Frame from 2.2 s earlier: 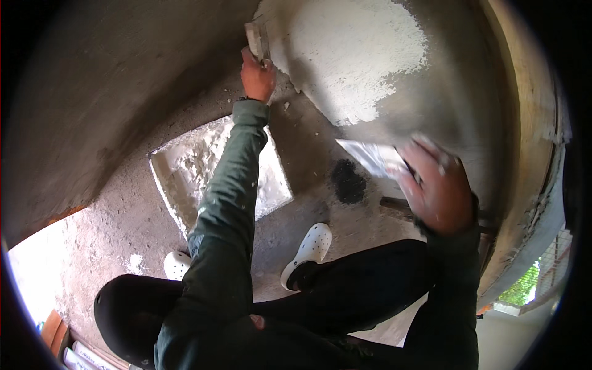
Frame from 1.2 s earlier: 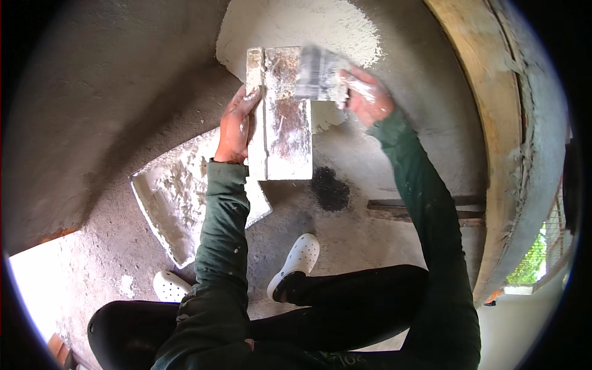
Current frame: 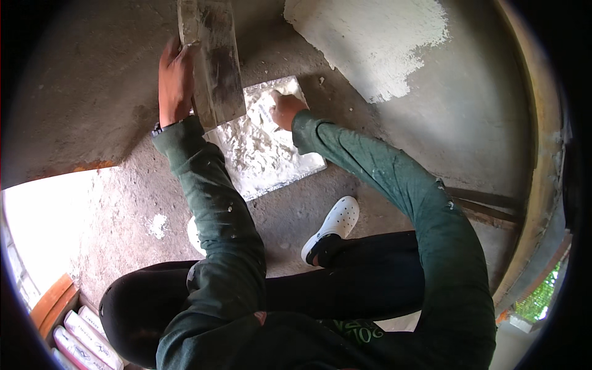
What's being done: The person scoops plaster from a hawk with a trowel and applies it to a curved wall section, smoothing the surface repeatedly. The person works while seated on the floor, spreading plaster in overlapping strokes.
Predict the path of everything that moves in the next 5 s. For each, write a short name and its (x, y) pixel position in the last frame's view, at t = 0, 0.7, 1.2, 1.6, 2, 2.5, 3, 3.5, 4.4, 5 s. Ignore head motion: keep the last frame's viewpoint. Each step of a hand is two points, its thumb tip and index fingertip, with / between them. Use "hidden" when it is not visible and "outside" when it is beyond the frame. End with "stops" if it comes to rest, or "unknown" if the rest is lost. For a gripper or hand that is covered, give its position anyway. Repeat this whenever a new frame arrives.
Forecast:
large rectangular plastering trowel: (213, 61) (209, 74) (241, 68) (252, 65) (216, 65) (264, 43) outside outside (448, 31) outside
small metal putty scraper: (273, 104) (269, 123) (314, 9) (287, 12) (298, 16) (336, 81) (399, 158) (404, 147) (395, 159) (411, 154)
left hand: (192, 43)/(194, 35) (190, 57)/(192, 47) (204, 55)/(216, 42) (208, 48)/(224, 31) (175, 52)/(186, 36) (238, 37)/(243, 18) outside outside (440, 49)/(465, 29) outside
right hand: (273, 109)/(276, 99) (269, 119)/(269, 110) (332, 19)/(332, 6) (311, 40)/(299, 20) (323, 39)/(306, 24) (355, 86)/(345, 79) (427, 172)/(418, 155) (423, 158)/(417, 143) (419, 165)/(410, 151) (433, 162)/(424, 147)

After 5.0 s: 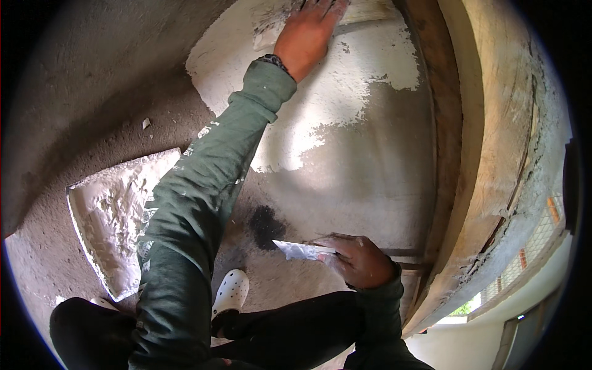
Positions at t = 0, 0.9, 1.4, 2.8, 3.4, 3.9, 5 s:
large rectangular plastering trowel: (328, 15) (346, 41) (325, 21) (260, 143) (250, 151) (266, 53) (352, 61)
small metal putty scraper: (303, 250) (284, 244) (293, 254) (328, 119) (332, 135) (332, 172) (338, 196)
left hand: (322, 28)/outside (343, 53)/(375, 33) (323, 39)/(349, 11) (246, 136)/(257, 108) (218, 136)/(240, 107) (266, 61)/(272, 35) (359, 76)/(379, 62)
right hand: (328, 257)/(318, 242) (308, 250)/(299, 236) (320, 259)/(310, 245) (336, 164)/(331, 130) (349, 152)/(347, 131) (350, 173)/(343, 161) (354, 194)/(346, 187)

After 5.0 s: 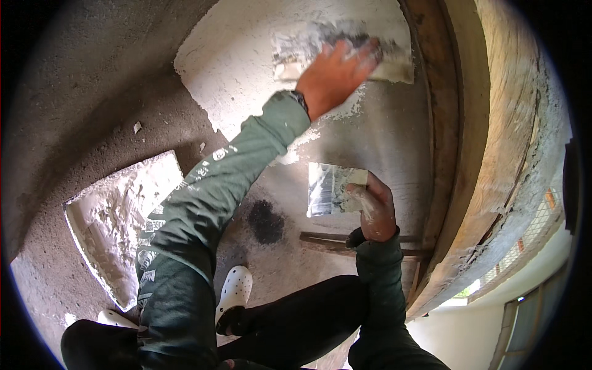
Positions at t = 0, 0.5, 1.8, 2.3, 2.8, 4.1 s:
large rectangular plastering trowel: (344, 53) (345, 92) (364, 118) (279, 94) (198, 156) (71, 239)
small metal putty scraper: (336, 190) (304, 214) (293, 255) (286, 246) (171, 183) (141, 198)
left hand: (351, 68)/(373, 53) (342, 105)/(368, 88) (348, 133)/(385, 112) (268, 128)/(262, 83) (244, 114)/(241, 55) (58, 239)/(53, 217)
right hand: (351, 188)/(344, 181) (317, 209)/(312, 209) (293, 251)/(288, 244) (285, 244)/(281, 240) (167, 197)/(168, 188) (143, 204)/(141, 190)

